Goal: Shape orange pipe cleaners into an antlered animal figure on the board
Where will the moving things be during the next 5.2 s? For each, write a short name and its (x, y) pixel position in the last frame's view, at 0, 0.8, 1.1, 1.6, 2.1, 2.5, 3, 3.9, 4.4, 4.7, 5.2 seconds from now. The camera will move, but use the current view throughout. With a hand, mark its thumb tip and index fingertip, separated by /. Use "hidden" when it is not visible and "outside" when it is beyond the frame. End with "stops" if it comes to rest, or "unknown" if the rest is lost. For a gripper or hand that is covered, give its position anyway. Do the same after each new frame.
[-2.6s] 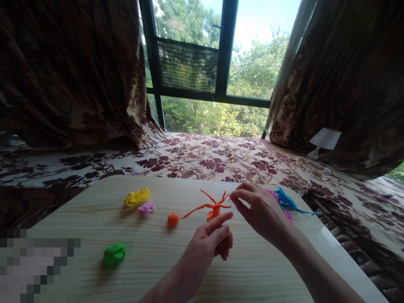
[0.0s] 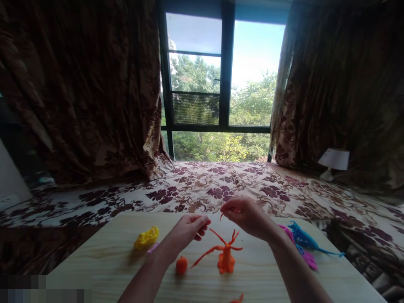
tiny orange clay twig: (222, 216) (216, 228) (217, 229) (217, 227) (216, 226) stops
left hand: (209, 216)/(212, 224) (213, 224)/(215, 235) (217, 230)/(218, 235) (219, 232)/(219, 235) (215, 232)/(217, 236) (219, 233)/(218, 237) stops
right hand: (228, 212)/(221, 214) (222, 222)/(216, 227) (224, 224)/(218, 229) (222, 225)/(215, 228) (226, 218)/(215, 218) (226, 219)/(216, 221) (226, 217)/(216, 219) (226, 215)/(219, 217) (218, 222)/(215, 225) (218, 218)/(216, 224) (221, 211)/(217, 213)

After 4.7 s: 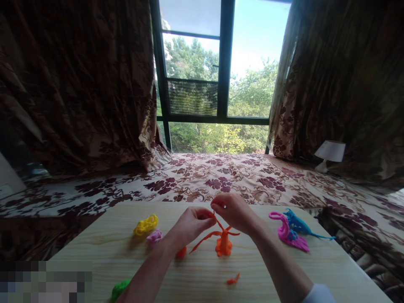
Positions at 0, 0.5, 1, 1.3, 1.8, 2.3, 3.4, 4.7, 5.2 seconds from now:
short orange clay strip: (234, 279) (234, 279) (234, 279) (233, 279) (235, 283) (233, 286) (281, 289) outside (282, 274)
left hand: (216, 221)/(219, 224) (216, 218)/(217, 223) (197, 196)/(198, 205) (224, 264)/(227, 268) (233, 286)/(238, 277) (235, 283)/(238, 289) (231, 287)/(235, 294) (235, 292)/(238, 299) (236, 294)/(238, 300)
right hand: (216, 205)/(213, 211) (219, 199)/(214, 201) (248, 269)/(241, 273) (242, 280)/(241, 286) (244, 289)/(237, 289) (240, 288)/(234, 290) (301, 291)/(284, 272) outside outside/(290, 268)

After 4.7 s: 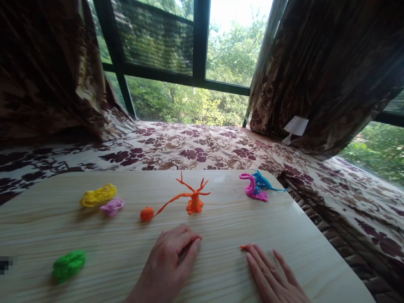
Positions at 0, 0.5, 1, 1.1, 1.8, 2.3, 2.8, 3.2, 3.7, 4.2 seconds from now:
short orange clay strip: (244, 247) (242, 221) (242, 220) (242, 234) (240, 214) (217, 193) (191, 192) hidden hidden hidden
left hand: (199, 242)/(202, 246) (200, 243)/(201, 247) (199, 244)/(201, 247) (199, 244)/(201, 248) (199, 244)/(202, 251) (156, 205)/(165, 196) (161, 187)/(169, 182) (150, 179)/(178, 184) (171, 201)/(181, 189) (182, 207)/(184, 192)
right hand: (253, 291)/(245, 257) (256, 243)/(249, 216) (251, 270)/(247, 228) (254, 285)/(248, 237) (243, 216)/(245, 218) (225, 198)/(220, 197) (197, 195)/(189, 195) (196, 195)/(193, 201) (195, 195)/(193, 198) (192, 195)/(195, 201)

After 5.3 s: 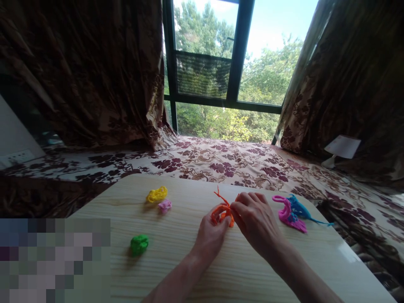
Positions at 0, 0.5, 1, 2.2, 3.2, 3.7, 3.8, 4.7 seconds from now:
orange branched clay figure: (227, 212) (226, 212) (230, 212) hidden (236, 221) (231, 217) stops
right hand: (233, 208)/(234, 215) (243, 211)/(238, 213) (254, 227)/(249, 225) (250, 226)/(243, 224) (251, 226)/(244, 222) (248, 229)/(246, 219) (244, 233)/(243, 218) (250, 228)/(249, 222)

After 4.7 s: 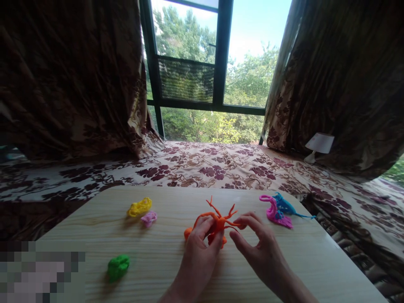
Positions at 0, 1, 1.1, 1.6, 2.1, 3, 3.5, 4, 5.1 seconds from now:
short orange clay strip: (232, 227) (237, 234) (237, 234) (237, 234) (232, 227) (232, 227) (236, 236) stops
left hand: (223, 226)/(228, 224) (230, 232)/(237, 228) (230, 232)/(237, 228) (229, 231)/(235, 232) (224, 226)/(231, 229) (226, 226)/(230, 227) (227, 232)/(233, 228) (226, 230)/(230, 236) (225, 231)/(230, 235)
right hand: (235, 234)/(234, 228) (244, 225)/(239, 228) (244, 225)/(239, 229) (247, 230)/(238, 222) (243, 231)/(241, 229) (247, 228)/(249, 240) (251, 222)/(247, 226) (231, 203)/(228, 210) (223, 207)/(218, 210)

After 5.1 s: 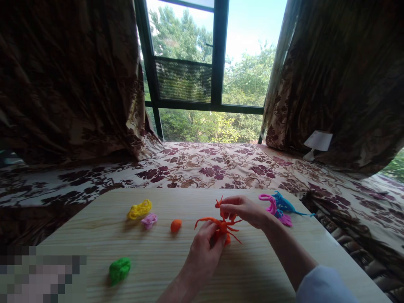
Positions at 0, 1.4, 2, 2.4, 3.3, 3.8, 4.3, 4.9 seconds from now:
orange branched clay figure: (223, 227) (223, 227) (222, 227) (214, 216) (211, 215) stops
short orange clay strip: (235, 237) (236, 238) (234, 237) (225, 220) hidden hidden (221, 219) (222, 220)
left hand: (225, 232)/(230, 235) (226, 232)/(229, 238) (226, 233)/(228, 236) (217, 220)/(219, 221) (212, 220)/(216, 218) stops
right hand: (223, 208)/(218, 211) (224, 200)/(220, 209) (235, 184)/(226, 189) (255, 215)/(246, 219) (222, 213)/(221, 218) (222, 205)/(220, 215) (230, 208)/(225, 203) (229, 201)/(224, 199)

